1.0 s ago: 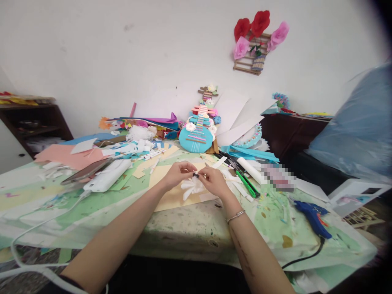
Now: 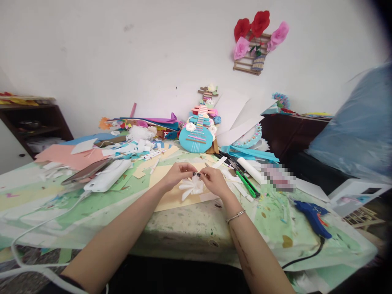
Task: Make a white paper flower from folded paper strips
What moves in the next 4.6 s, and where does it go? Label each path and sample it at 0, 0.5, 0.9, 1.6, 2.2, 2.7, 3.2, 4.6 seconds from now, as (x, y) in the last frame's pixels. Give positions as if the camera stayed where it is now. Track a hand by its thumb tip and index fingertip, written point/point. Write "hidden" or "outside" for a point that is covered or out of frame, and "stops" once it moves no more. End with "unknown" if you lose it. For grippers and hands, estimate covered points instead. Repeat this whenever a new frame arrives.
right hand: (201, 175)/(200, 180) (202, 175)/(199, 177) (201, 176)/(198, 177) (201, 175)/(198, 175) (202, 175)/(195, 173) (200, 175)/(195, 172) (200, 175)/(197, 175) (200, 175)/(197, 175)

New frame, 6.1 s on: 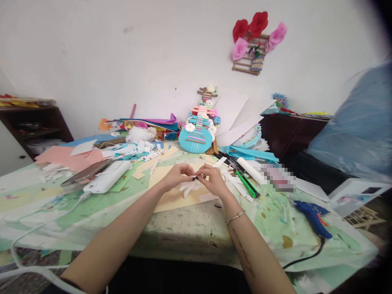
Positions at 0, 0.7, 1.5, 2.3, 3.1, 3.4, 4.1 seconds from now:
white paper flower: (190, 185) (191, 183) (191, 181) (193, 175) stops

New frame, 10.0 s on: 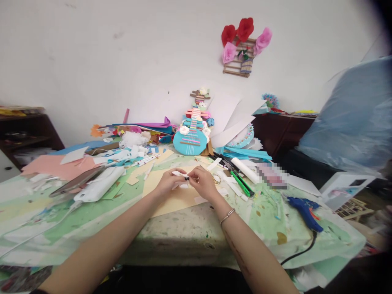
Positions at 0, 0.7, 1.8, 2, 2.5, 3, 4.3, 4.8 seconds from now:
white paper flower: (183, 180) (182, 179) (181, 179) (181, 179) (181, 179) (181, 179) (181, 174) (187, 187)
thin wooden stick: hidden hidden hidden hidden hidden hidden (199, 163) (194, 176)
left hand: (187, 179)/(185, 174) (186, 179)/(185, 173) (185, 179)/(184, 172) (185, 178)/(184, 172) (185, 179)/(185, 173) (185, 179)/(184, 173) (184, 175)/(182, 172) (190, 188)/(188, 181)
right hand: (191, 178)/(189, 179) (191, 177)/(187, 177) (190, 177)/(186, 178) (190, 177)/(187, 177) (190, 177)/(187, 178) (190, 177)/(187, 178) (202, 170)/(201, 169) (191, 180)/(192, 180)

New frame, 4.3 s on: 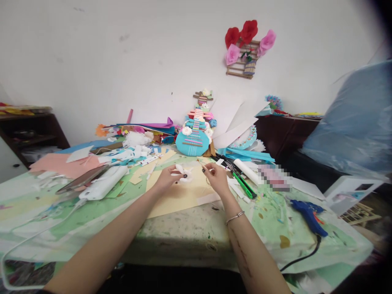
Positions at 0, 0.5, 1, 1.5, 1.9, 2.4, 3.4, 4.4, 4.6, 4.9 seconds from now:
white paper flower: (184, 174) (189, 187) (189, 185) (189, 186) (190, 186) (190, 186) (191, 183) (188, 180) (188, 187) (191, 188)
thin wooden stick: (202, 164) (197, 176) (196, 175) (195, 176) (196, 176) (196, 176) (195, 173) (198, 170) (194, 175) (194, 176)
left hand: (186, 175)/(185, 172) (193, 188)/(191, 182) (192, 180)/(191, 180) (191, 181)/(190, 179) (191, 182)/(189, 180) (192, 180)/(190, 179) (192, 180)/(188, 179) (183, 172)/(183, 170) (187, 174)/(186, 171) (191, 186)/(192, 179)
right hand: (205, 171)/(203, 170) (193, 180)/(194, 181) (194, 177)/(195, 178) (193, 179)/(194, 175) (194, 178)/(195, 175) (193, 178)/(195, 175) (196, 176)/(195, 172) (197, 174)/(199, 176) (193, 178)/(194, 180) (192, 179)/(193, 181)

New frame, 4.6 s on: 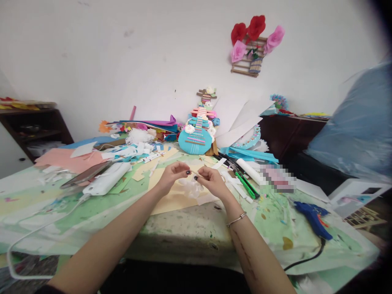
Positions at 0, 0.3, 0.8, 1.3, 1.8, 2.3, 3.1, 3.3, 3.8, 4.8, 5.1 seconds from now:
white paper flower: (191, 185) (194, 186) (194, 190) (194, 193) (192, 192) (190, 187) (188, 190) stops
left hand: (190, 172)/(189, 169) (194, 184)/(195, 178) (195, 184)/(196, 178) (196, 185)/(196, 181) (195, 185)/(196, 181) (193, 179)/(194, 177) (193, 176)/(194, 180) (192, 175)/(190, 182) (193, 177)/(193, 181) (192, 174)/(189, 183) (192, 175)/(189, 183)
right hand: (196, 177)/(197, 179) (195, 178)/(196, 180) (195, 177)/(195, 179) (195, 178)/(196, 180) (194, 179)/(193, 176) (196, 176)/(193, 173) (200, 178)/(191, 174) (200, 177)/(191, 174) (197, 178)/(193, 177) stops

